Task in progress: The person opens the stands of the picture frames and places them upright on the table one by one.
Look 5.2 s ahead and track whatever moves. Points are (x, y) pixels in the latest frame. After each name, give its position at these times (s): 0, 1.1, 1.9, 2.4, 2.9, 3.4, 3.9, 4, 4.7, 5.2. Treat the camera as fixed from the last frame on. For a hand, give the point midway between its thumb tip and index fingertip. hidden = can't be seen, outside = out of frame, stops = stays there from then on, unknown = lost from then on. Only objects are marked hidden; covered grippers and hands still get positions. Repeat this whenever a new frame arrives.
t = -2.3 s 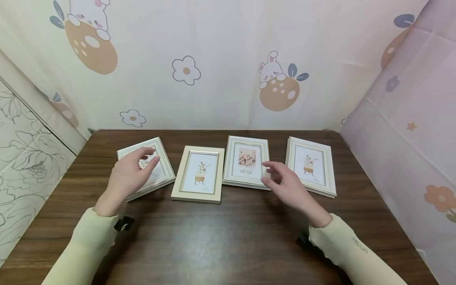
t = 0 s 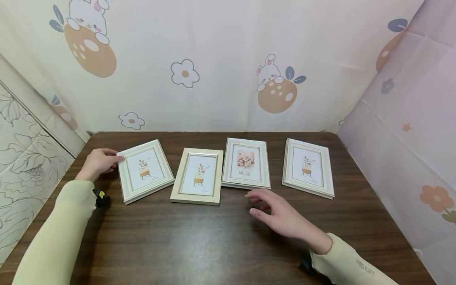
white picture frame with plant print: (145, 170) (144, 171) (142, 170) (140, 168) (140, 165) (138, 163) (135, 159) (135, 157) (147, 158) (164, 167)
left hand: (126, 156) (123, 156) (121, 152) (118, 148) (115, 141) (112, 137) (106, 134) (103, 133) (113, 132) (131, 136)
right hand: (255, 204) (263, 193) (288, 175) (297, 170) (289, 177) (279, 187) (272, 197) (270, 200) (268, 207) (275, 190)

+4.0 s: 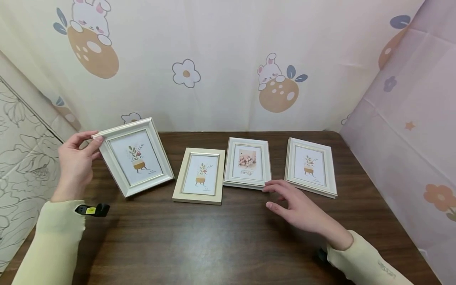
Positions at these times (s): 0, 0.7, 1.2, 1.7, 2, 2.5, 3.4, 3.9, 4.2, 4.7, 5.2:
white picture frame with plant print: (137, 157) (148, 158) (165, 166) (180, 171) (185, 173) (194, 181) (196, 191) (195, 194) (196, 195) stops
left hand: (106, 133) (115, 132) (133, 136) (152, 136) (158, 136) (170, 141) (177, 144) (179, 143) (181, 144) stops
right hand: (271, 199) (270, 206) (277, 189) (280, 171) (272, 180) (261, 189) (238, 182) (227, 188) (220, 196) (213, 199) (211, 199)

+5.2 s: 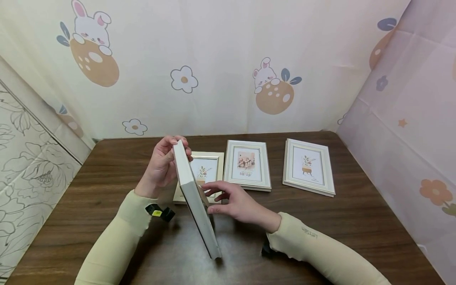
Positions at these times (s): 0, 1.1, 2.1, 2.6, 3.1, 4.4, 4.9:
white picture frame with plant print: (196, 198) (195, 200) (192, 203) (191, 203) (191, 204) (180, 190) (167, 177)
left hand: (182, 148) (182, 149) (180, 152) (180, 152) (181, 153) (156, 150) (135, 142)
right hand: (210, 200) (215, 200) (219, 199) (221, 198) (220, 199) (264, 176) (271, 172)

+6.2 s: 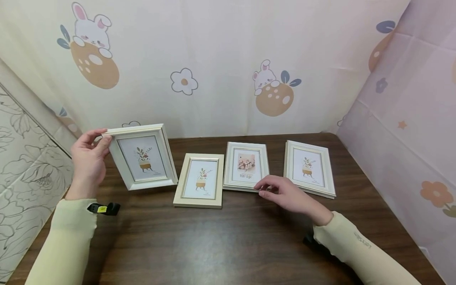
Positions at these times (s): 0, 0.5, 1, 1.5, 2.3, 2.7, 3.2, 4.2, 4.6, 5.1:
left hand: (115, 132) (112, 128) (112, 128) (113, 126) (105, 128) (109, 136) (147, 147) (196, 154) stops
right hand: (265, 192) (272, 183) (276, 179) (278, 178) (283, 175) (289, 171) (295, 166) (288, 179) (277, 191) (273, 193)

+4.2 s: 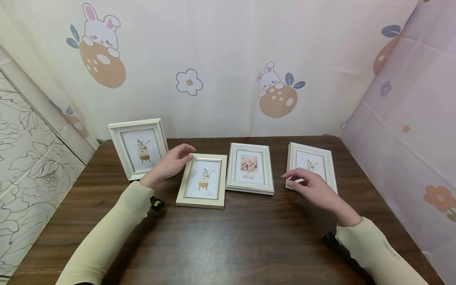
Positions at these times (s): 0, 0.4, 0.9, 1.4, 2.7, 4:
right hand: (291, 181) (280, 192) (276, 194) (277, 193) (290, 179) (309, 167)

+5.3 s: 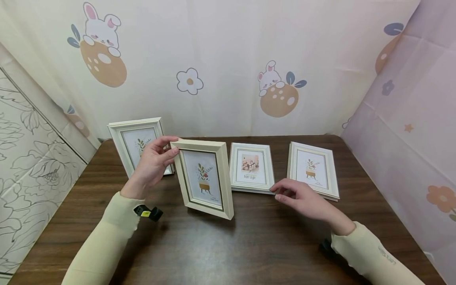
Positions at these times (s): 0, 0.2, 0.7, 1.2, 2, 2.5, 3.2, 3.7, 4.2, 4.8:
cream picture frame with plant print: (203, 178) (202, 177) (200, 186) (198, 195) (203, 197) (204, 196) (203, 196) (201, 197) stops
right hand: (281, 194) (277, 199) (270, 204) (266, 198) (241, 196) (220, 198) (219, 196) (225, 194) (231, 189) (232, 191)

